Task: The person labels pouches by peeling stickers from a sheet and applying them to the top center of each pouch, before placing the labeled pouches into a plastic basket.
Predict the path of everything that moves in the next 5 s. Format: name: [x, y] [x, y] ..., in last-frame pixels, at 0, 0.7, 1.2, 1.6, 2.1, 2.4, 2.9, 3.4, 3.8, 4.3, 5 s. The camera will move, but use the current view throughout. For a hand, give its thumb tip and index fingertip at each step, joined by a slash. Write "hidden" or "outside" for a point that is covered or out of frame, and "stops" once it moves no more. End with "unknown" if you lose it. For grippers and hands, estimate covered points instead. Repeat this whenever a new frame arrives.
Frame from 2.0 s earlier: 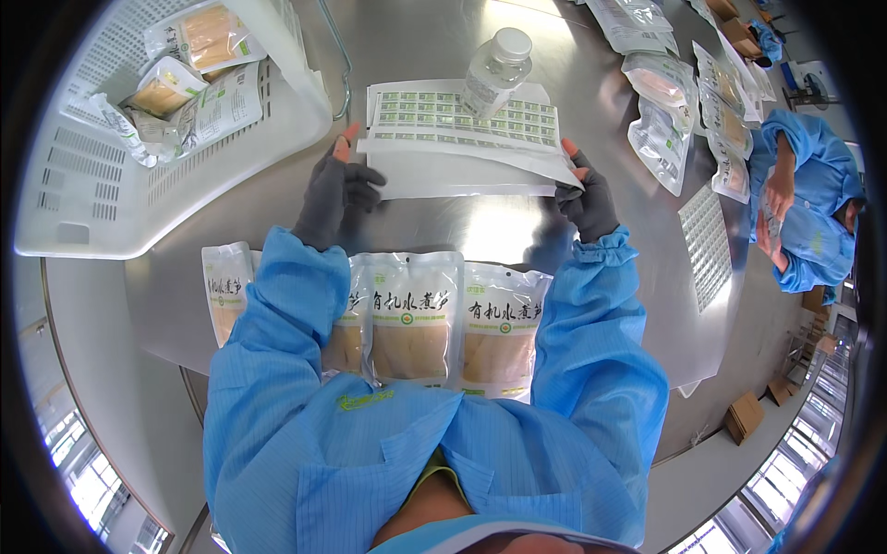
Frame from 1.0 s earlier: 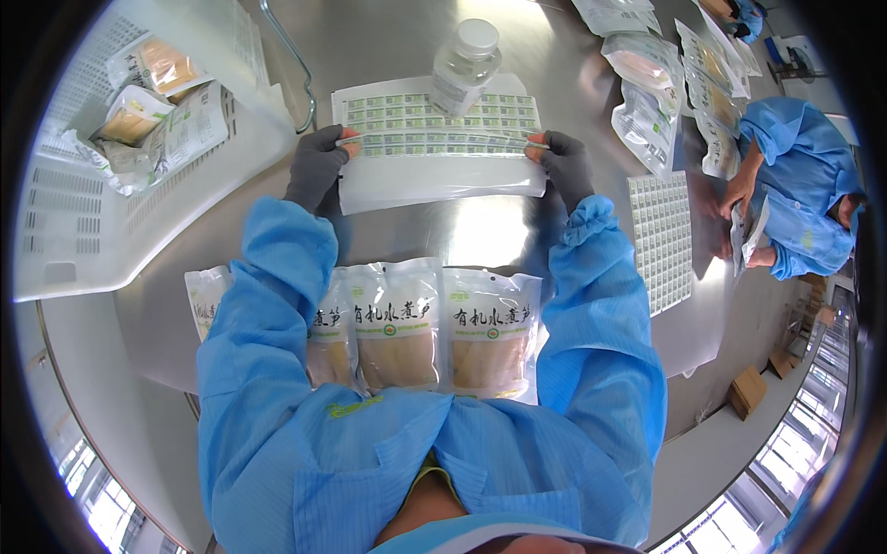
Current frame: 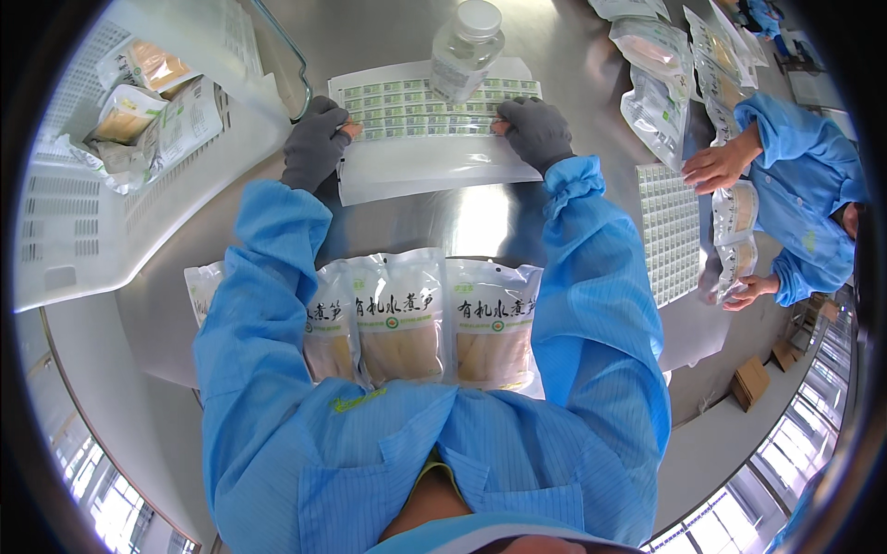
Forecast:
sheet of green stickers: [435, 157] [447, 158] [444, 164] [443, 165] [442, 170] [448, 177] [448, 177] [448, 177] [448, 177] [448, 177] [437, 163]
bamboo shoot pouch: [492, 325] [492, 325] [492, 325] [496, 327] [518, 329] [526, 336] [529, 337] [528, 339] [529, 339] [530, 341] [560, 303]
bamboo shoot pouch: [398, 319] [398, 319] [398, 319] [398, 319] [398, 319] [398, 319] [398, 319] [398, 319] [398, 319] [398, 319] [449, 347]
left hand: [352, 129]/[345, 118] [340, 137]/[343, 121] [342, 151]/[340, 124] [451, 370]/[472, 333] [492, 385]/[527, 346] [494, 361]/[526, 329] [477, 331]/[511, 306] [480, 331]/[512, 308] [480, 333]/[510, 307] [485, 314]/[501, 293] [509, 333]/[514, 317]
right hand: [500, 124]/[499, 115] [543, 152]/[550, 132] [544, 145]/[547, 129] [543, 162]/[551, 140] [542, 167]/[543, 148] [556, 219]/[559, 206] [536, 283]/[536, 282] [531, 284]/[536, 279] [519, 292]/[532, 282] [534, 282]/[549, 271] [534, 165]/[536, 138]

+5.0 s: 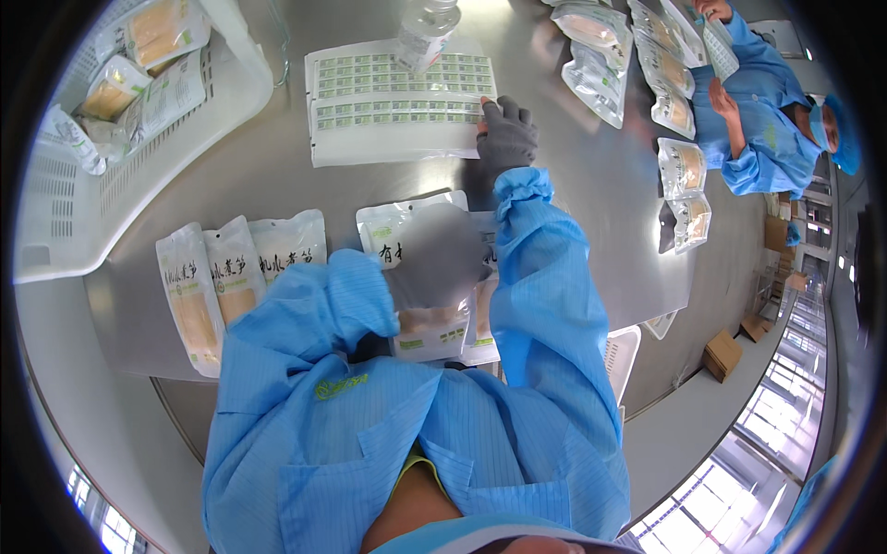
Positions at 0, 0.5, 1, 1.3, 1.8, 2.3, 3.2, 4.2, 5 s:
bamboo shoot pouch: [420, 274] [398, 275] [400, 274] [402, 273] [402, 277] [409, 282] [417, 262] stops
bamboo shoot pouch: [292, 252] [292, 252] [292, 252] [292, 252] [292, 252] [286, 277] [332, 286] [340, 286] [342, 280]
left hand: [474, 276]/[478, 262] [383, 269]/[396, 240] [374, 289]/[404, 251] [373, 287]/[399, 251] [381, 278]/[398, 235] [352, 297]/[354, 269] [356, 302]/[361, 281] [327, 286]/[341, 255] [309, 272]/[312, 246]
right hand: [484, 126]/[484, 104] [421, 211]/[417, 214] [418, 224]/[425, 226] [417, 224]/[423, 227] [418, 224]/[432, 222] [411, 225]/[431, 199] [449, 146]/[452, 129] [342, 225]/[348, 229] [343, 227]/[354, 202]

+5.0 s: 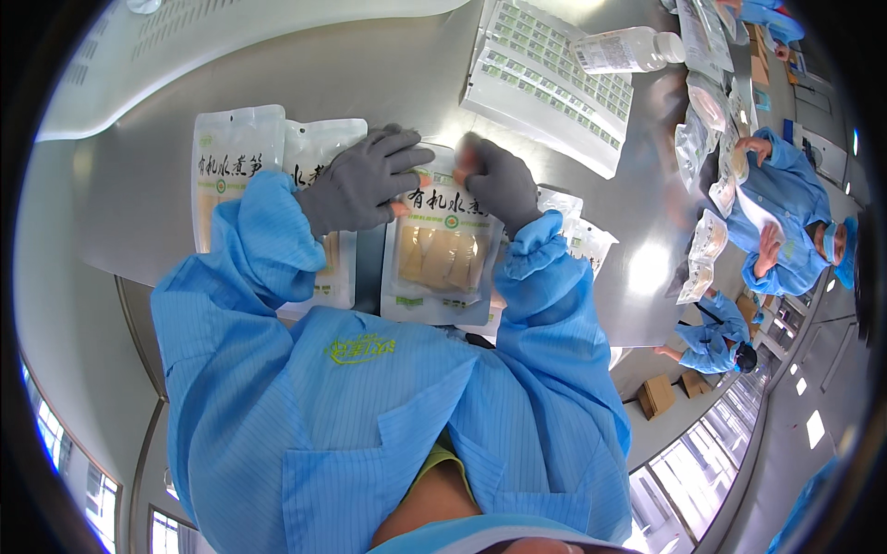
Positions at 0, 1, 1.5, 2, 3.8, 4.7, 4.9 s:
sheet of green stickers: [545, 111] [524, 87] [531, 94] [538, 106] [538, 106] [536, 106] [531, 104]
bamboo shoot pouch: [442, 235] [460, 231] stops
bamboo shoot pouch: [326, 211] [371, 237] [375, 232] [360, 236] [364, 234] [373, 232] [307, 297]
left hand: [396, 210]/[411, 184] [404, 248]/[405, 227] [325, 222]/[366, 173] [328, 238]/[378, 188] [321, 215]/[351, 186] [321, 210]/[351, 167] [281, 213]/[291, 167]
right hand: [450, 177]/[466, 154] [577, 136]/[578, 112] [564, 136]/[576, 123] [380, 152]/[380, 157] [390, 164]/[400, 158] [574, 134]/[588, 110] [568, 132]/[577, 112]

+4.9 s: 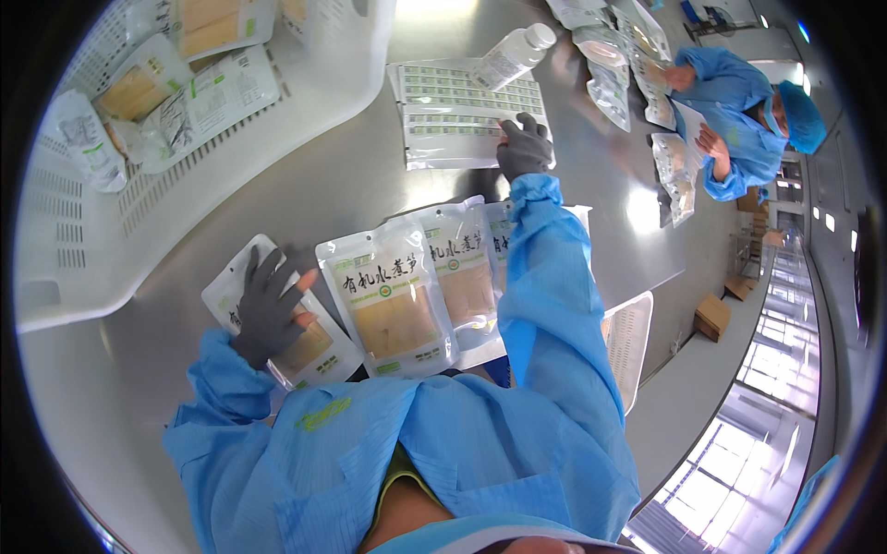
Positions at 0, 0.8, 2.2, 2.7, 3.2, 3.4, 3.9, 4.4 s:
bamboo shoot pouch: [578, 224] [578, 224] [578, 224] [578, 224] [578, 224] [578, 224] [578, 224] [553, 248]
bamboo shoot pouch: [281, 316] [303, 310] [304, 315] [301, 315] [305, 312] [307, 313] [287, 306] [308, 323]
left hand: [318, 317]/[310, 278] [328, 350]/[310, 313] [281, 332]/[269, 291] [270, 321]/[255, 286] [259, 312]/[242, 294] [239, 299]/[227, 292] [291, 342]/[253, 317] [302, 348]/[276, 303]
right hand: [506, 144]/[504, 124] [513, 137]/[513, 114] [271, 264]/[280, 256] [276, 250]/[282, 240] [281, 252]/[285, 238] [273, 258]/[280, 238] [252, 262]/[263, 237] [586, 257]/[594, 255]

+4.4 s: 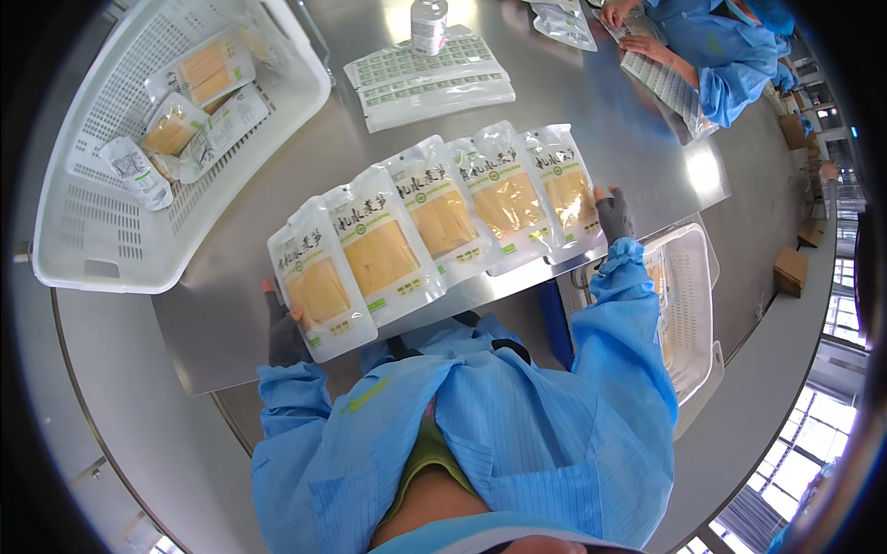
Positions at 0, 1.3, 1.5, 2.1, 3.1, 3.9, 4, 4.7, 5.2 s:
bamboo shoot pouch: [565, 191] [620, 326] [657, 346] [647, 366] hidden hidden hidden hidden hidden
bamboo shoot pouch: [506, 197] [601, 292] [641, 318] hidden hidden hidden hidden hidden hidden
bamboo shoot pouch: [441, 213] [595, 279] [641, 302] hidden hidden hidden hidden hidden hidden
bamboo shoot pouch: [381, 248] [606, 273] [656, 297] hidden hidden hidden hidden hidden hidden
bamboo shoot pouch: [320, 284] [572, 254] [625, 275] [662, 333] hidden hidden hidden hidden hidden
bamboo shoot pouch: [224, 130] [224, 130] [224, 130] [224, 130] [224, 130] [224, 130] [224, 130] [221, 133] [271, 233]
bamboo shoot pouch: [137, 173] [137, 173] [137, 173] [137, 173] [137, 173] [137, 173] [137, 173] [145, 161] [167, 168]
left hand: [305, 297]/[288, 264] [581, 249]/[571, 236] [638, 263]/[620, 259] [675, 319]/[673, 321] [566, 330]/[566, 319] [343, 253]/[323, 231] [284, 234]/[255, 218] [165, 160]/[145, 162] [167, 201]/[162, 186]
right hand: [593, 186]/[608, 186] [603, 337]/[590, 297] [640, 355]/[631, 321] [640, 363]/[629, 353] [639, 317]/[656, 318] [403, 171]/[390, 138] [353, 191]/[332, 162] [256, 135]/[247, 122] [309, 261]/[306, 248]

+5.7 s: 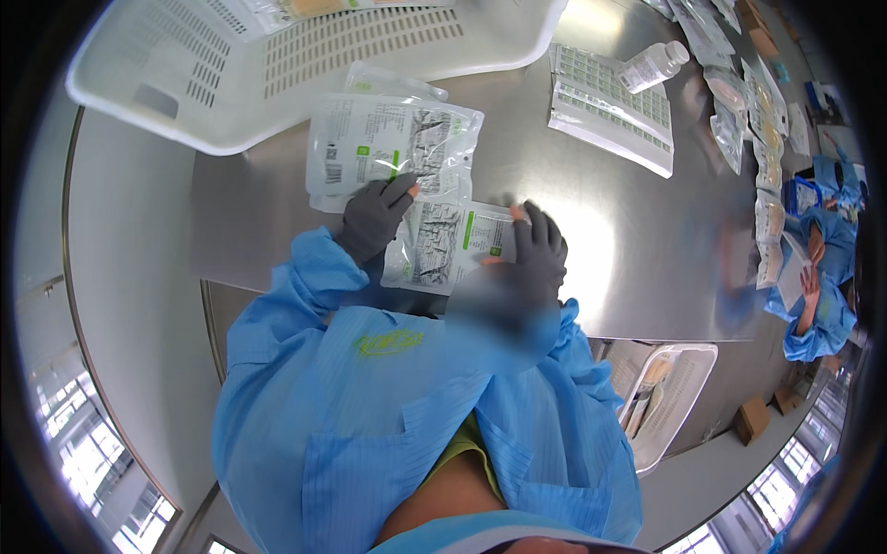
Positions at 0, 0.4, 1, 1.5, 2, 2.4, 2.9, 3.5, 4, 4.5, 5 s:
bamboo shoot pouch: [457, 248] [478, 253] [515, 257] [597, 263] [591, 265] [602, 264] stops
bamboo shoot pouch: [395, 148] [399, 141] [399, 141] [414, 133] [485, 144] [524, 224] [533, 224] [550, 213] [563, 204] stops
bamboo shoot pouch: [385, 86] [385, 86] [385, 86] [385, 86] [385, 86] [385, 86] [421, 185] [563, 240] [493, 207] [481, 220] [460, 211]
bamboo shoot pouch: outside outside outside outside outside outside outside outside outside [276, 10] [312, 126]
left hand: [403, 205]/[409, 189] [421, 251]/[414, 240] [479, 203]/[489, 200] [400, 183]/[417, 139] [423, 164]/[426, 151] [426, 187]/[415, 160] [409, 199]/[405, 172] [430, 230]/[447, 225] [311, 32]/[303, 16] outside [287, 173]/[278, 177]
right hand: [485, 261]/[514, 220] [514, 276]/[546, 247] [538, 295]/[548, 280] [616, 292]/[616, 284] [566, 297]/[587, 276] [561, 269]/[591, 250] [488, 222]/[484, 187] [563, 203]/[494, 199] [533, 197]/[526, 202] [523, 219]/[537, 223] [499, 199]/[490, 187]

